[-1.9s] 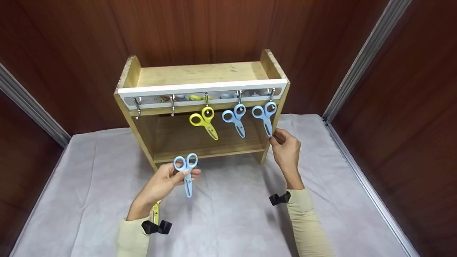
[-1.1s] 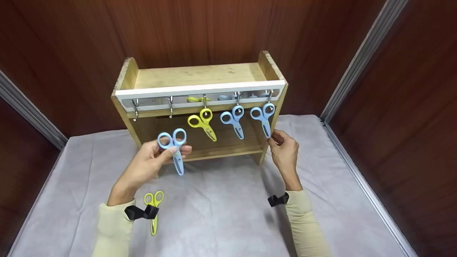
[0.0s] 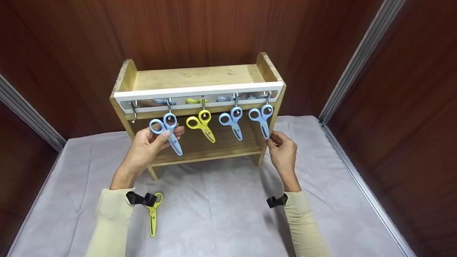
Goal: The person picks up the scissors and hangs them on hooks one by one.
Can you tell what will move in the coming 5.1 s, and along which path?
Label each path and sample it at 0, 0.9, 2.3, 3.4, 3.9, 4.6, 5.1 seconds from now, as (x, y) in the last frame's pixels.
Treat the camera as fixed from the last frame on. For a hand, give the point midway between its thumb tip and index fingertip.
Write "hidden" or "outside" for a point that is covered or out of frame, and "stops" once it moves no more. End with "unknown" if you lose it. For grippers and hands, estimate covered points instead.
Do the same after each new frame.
left hand: (178, 126) (180, 130) (168, 171) (155, 199) (153, 199) (161, 204) (158, 202)

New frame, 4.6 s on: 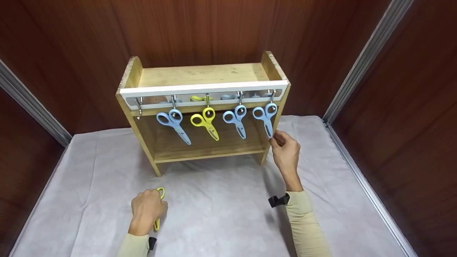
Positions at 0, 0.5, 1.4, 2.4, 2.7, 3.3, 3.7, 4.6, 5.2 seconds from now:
yellow scissors: (158, 206) (153, 203) (145, 195) (150, 177) (150, 169) (149, 157) (142, 143) (142, 131) (144, 129)
left hand: (164, 200) (161, 198) (153, 188) (159, 171) (160, 164) (158, 151) (150, 138) (149, 125) (150, 129)

